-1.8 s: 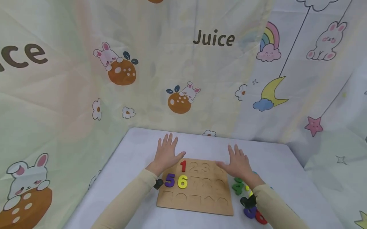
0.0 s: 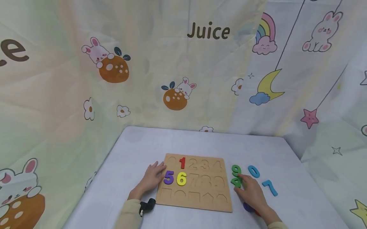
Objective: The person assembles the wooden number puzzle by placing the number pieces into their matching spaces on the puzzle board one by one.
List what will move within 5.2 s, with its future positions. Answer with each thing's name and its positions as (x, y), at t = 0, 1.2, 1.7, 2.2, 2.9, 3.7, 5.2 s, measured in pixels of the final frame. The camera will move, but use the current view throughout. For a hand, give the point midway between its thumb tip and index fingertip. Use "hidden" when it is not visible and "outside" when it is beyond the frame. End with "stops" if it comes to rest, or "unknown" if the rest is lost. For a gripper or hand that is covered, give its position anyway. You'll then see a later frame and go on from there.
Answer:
green number 4 piece: (236, 183) (223, 175) (221, 171) (220, 168) (218, 165) stops
right hand: (239, 183) (226, 175) (224, 171) (223, 169) (221, 167) (220, 167) (236, 166)

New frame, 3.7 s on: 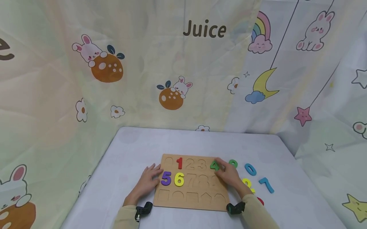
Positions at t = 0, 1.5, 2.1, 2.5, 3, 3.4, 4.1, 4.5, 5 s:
green number 9 piece: (233, 163) (232, 164) (231, 165) (231, 166) (227, 168) (223, 170) (219, 177) (219, 179) (218, 181)
right hand: (218, 166) (233, 165) (234, 165) (235, 166) (229, 167) (225, 170) (219, 176) (218, 178) (217, 180)

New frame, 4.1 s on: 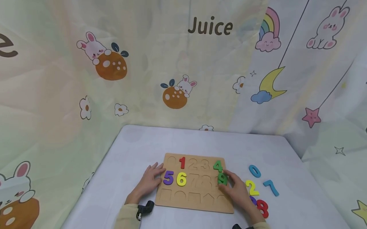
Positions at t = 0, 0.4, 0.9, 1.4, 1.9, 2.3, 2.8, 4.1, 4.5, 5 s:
yellow number 2 piece: (252, 188) (252, 188) (252, 188) (252, 188) (252, 188) (252, 188) (252, 188) (249, 187) (248, 188) (245, 186)
right hand: (223, 177) (222, 179) (221, 182) (219, 183) (222, 180) (230, 177) (246, 177) (250, 186) (248, 188) (245, 186)

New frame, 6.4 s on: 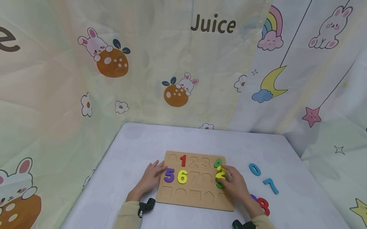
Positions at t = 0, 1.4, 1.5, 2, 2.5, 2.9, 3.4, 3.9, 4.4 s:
yellow number 2 piece: (221, 173) (203, 166) (202, 166) (199, 165) (196, 163) stops
right hand: (221, 174) (203, 167) (203, 167) (200, 165) (197, 162) (196, 160) (195, 161) (196, 162) (200, 163)

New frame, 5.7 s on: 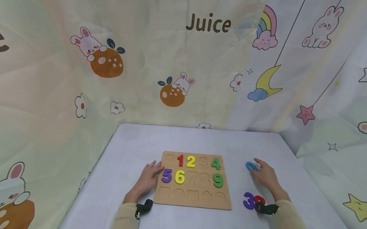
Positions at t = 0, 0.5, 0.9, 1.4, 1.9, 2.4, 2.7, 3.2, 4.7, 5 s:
blue number 0 piece: (251, 167) (250, 167) (249, 167) (246, 167) (227, 166) (214, 164) (206, 163) (195, 164) (175, 162) (174, 162)
right hand: (255, 166) (254, 169) (251, 168) (247, 167) (228, 165) (214, 163) (206, 162) (194, 164) (175, 161) (174, 161)

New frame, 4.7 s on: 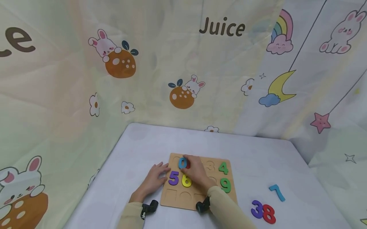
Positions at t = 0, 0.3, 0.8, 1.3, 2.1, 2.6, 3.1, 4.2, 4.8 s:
right hand: (183, 163) (181, 163) (180, 162) (177, 162) (177, 162) (181, 162) (192, 157) (225, 163) (246, 169)

